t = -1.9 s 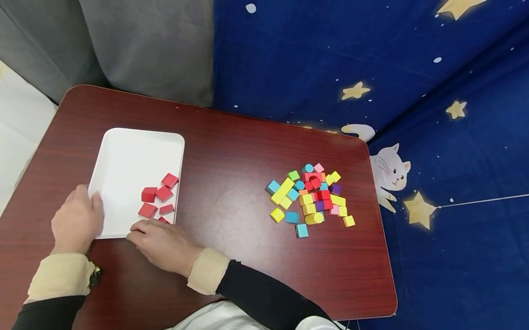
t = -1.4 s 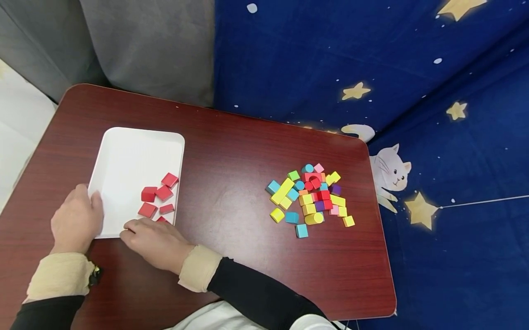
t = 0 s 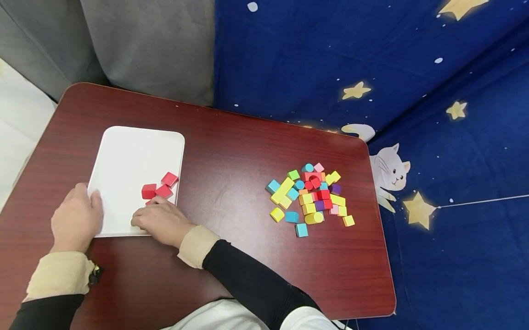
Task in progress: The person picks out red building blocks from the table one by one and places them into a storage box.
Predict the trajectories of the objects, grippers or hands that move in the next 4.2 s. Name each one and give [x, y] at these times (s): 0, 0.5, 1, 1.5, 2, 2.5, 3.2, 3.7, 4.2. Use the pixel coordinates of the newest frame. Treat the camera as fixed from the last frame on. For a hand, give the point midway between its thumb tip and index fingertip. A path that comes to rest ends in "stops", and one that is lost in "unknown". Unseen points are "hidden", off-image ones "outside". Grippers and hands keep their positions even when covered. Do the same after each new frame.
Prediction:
right hand: [135, 226] [133, 226] [132, 227] [140, 229] [161, 238] [193, 241] [237, 240] [262, 240] [284, 244]

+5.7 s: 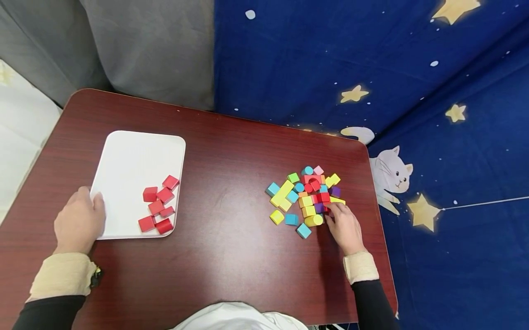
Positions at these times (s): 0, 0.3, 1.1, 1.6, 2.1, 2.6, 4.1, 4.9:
red block: [326, 208] [327, 207] [326, 208] [326, 209] [328, 211] [331, 211] [279, 202] [246, 203]
right hand: [321, 212] [321, 208] [320, 209] [319, 210] [319, 212] [325, 211] [269, 203] [236, 205]

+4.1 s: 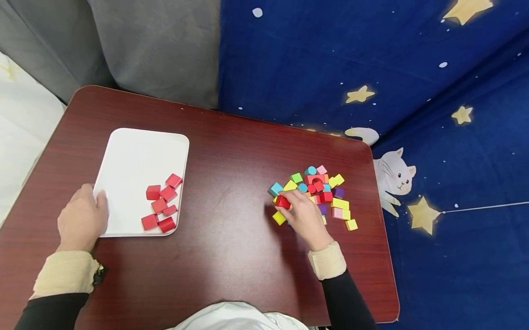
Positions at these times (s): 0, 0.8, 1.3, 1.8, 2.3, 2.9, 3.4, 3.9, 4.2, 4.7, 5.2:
red block: [283, 203] [250, 204] [239, 202] [222, 199] [195, 207] [171, 212] [147, 217] [130, 222] [125, 223] [126, 225] [130, 224]
right hand: [273, 203] [239, 205] [228, 203] [211, 198] [184, 209] [160, 214] [138, 218] [123, 219] [119, 219] [121, 225] [126, 224]

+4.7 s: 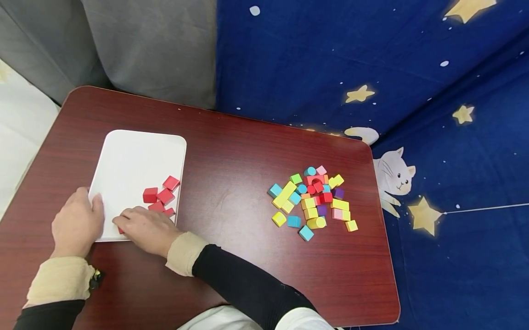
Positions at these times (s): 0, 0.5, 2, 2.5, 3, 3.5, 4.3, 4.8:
white plastic tray: [138, 185] [138, 185] [139, 185] [141, 182] [143, 182] [149, 178] [152, 176] [152, 174]
red block: [122, 229] [126, 228] [133, 222] [147, 211] stops
left hand: [84, 196] [85, 195] [85, 197] [88, 196] [91, 194] [97, 191] [101, 188] [102, 186]
right hand: [117, 228] [122, 227] [127, 225] [178, 221] [233, 212] [267, 208] [308, 203] [318, 202]

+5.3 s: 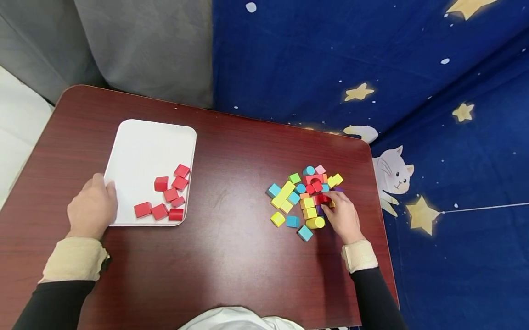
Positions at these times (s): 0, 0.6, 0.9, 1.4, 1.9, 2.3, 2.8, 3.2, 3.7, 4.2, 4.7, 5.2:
red block: [325, 198] [324, 197] [325, 197] [326, 197] [325, 197] [326, 191] [318, 184] [307, 181] [289, 177] [267, 172] [247, 172] [226, 182]
right hand: [318, 200] [318, 196] [319, 195] [320, 197] [319, 196] [319, 190] [311, 184] [299, 180] [281, 177] [258, 172] [237, 171] [217, 181]

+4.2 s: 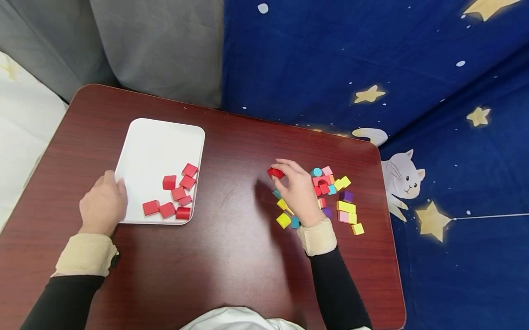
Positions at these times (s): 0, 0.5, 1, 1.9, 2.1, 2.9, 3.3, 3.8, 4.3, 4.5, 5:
red block: [275, 172] [254, 171] [234, 181] [193, 188] [186, 186] [160, 196] [154, 197] [158, 196] stops
right hand: [266, 173] [245, 171] [224, 181] [183, 188] [176, 185] [151, 195] [145, 197] [149, 198] stops

